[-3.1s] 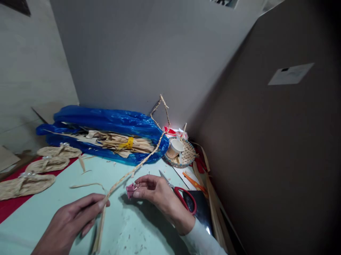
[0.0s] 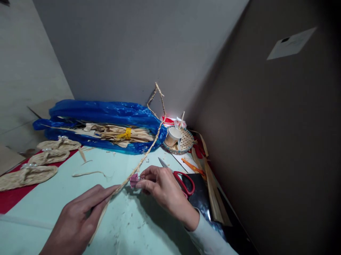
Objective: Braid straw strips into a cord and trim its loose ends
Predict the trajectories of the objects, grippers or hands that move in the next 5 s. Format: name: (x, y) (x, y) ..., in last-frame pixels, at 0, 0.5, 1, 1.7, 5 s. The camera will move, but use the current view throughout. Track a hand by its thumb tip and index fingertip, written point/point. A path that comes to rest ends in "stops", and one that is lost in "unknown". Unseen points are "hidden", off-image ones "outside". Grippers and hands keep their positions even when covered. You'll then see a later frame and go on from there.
pink binder clip: (134, 181) (132, 184) (138, 181) (129, 192) (127, 197)
left hand: (112, 198)/(120, 190) (112, 198)/(118, 196) (110, 203)/(118, 201) (118, 204)/(113, 220) (157, 180)/(173, 172)
right hand: (135, 184)/(139, 185) (133, 188)/(137, 190) (139, 185)/(145, 184) (128, 196)/(136, 196) unknown

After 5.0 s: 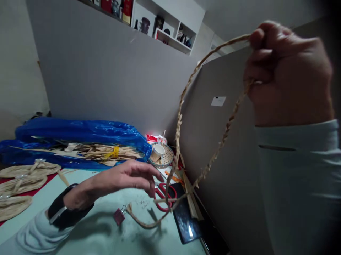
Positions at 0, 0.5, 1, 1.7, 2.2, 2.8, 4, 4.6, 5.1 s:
braided straw cord: (205, 58) (178, 55) (163, 78) (132, 139) (150, 151) (151, 156) (136, 146) (134, 137) (144, 151)
red-handled scissors: (163, 193) (163, 193) (163, 193) (163, 193) (163, 193) (163, 193) (155, 186) (162, 180) (171, 172)
left hand: (156, 184)/(164, 179) (164, 192)/(165, 187) unknown

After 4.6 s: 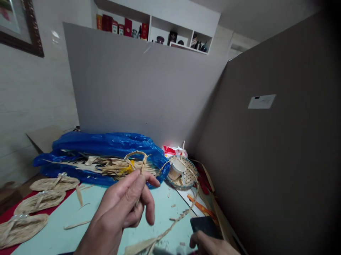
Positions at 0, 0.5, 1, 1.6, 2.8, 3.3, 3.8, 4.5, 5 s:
braided straw cord: (144, 159) (157, 180) (162, 190) (151, 181) (147, 171) (145, 170) (145, 171) (148, 172) (149, 172)
red-handled scissors: (183, 216) (197, 214) (178, 216) (182, 210) (175, 220) (178, 221) (178, 220) (178, 220) (180, 218)
left hand: (150, 168)/(157, 187) (163, 186)/(171, 197) (173, 203)/(176, 199) (162, 193)/(160, 190) (158, 181)/(151, 160) (157, 172)/(151, 151) (155, 181)/(151, 158) (157, 179)/(153, 159) (155, 177)/(151, 159)

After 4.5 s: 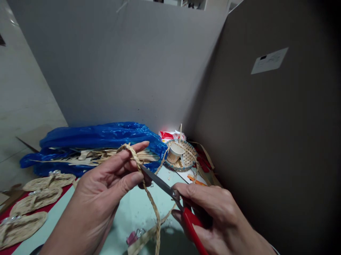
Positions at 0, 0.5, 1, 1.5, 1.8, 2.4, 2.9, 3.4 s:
braided straw cord: (136, 159) (139, 158) (131, 158) (132, 157) (133, 159) (136, 161) (144, 162) (147, 164)
red-handled scissors: (179, 201) (181, 200) (176, 200) (175, 203) (174, 203) (183, 196) (181, 195) (183, 199)
left hand: (147, 164)/(143, 143) (145, 162)/(141, 144) (139, 160)/(132, 148) (140, 164)/(130, 146) (139, 168)/(127, 147) (145, 166)/(136, 148) (148, 179)/(144, 156) (152, 164)/(153, 148)
right hand: (181, 217)/(173, 204) (186, 210)/(172, 193) (190, 214)/(177, 187) (176, 216)/(170, 210) (180, 213)/(174, 223) (193, 204)/(183, 187) (186, 203)/(181, 182) (192, 209)/(180, 192)

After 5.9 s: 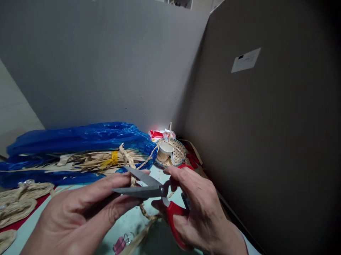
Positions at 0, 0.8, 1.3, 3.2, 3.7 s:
braided straw cord: (131, 163) (134, 177) (134, 181) (139, 190) (139, 189)
red-handled scissors: (166, 194) (169, 195) (174, 188) stops
left hand: (126, 201)/(120, 181) (144, 184)/(148, 167) (139, 187)/(134, 172) unknown
right hand: (166, 201)/(163, 178) (162, 199)/(160, 190) (144, 246)/(156, 190) (153, 215)/(151, 193) (150, 215)/(151, 193)

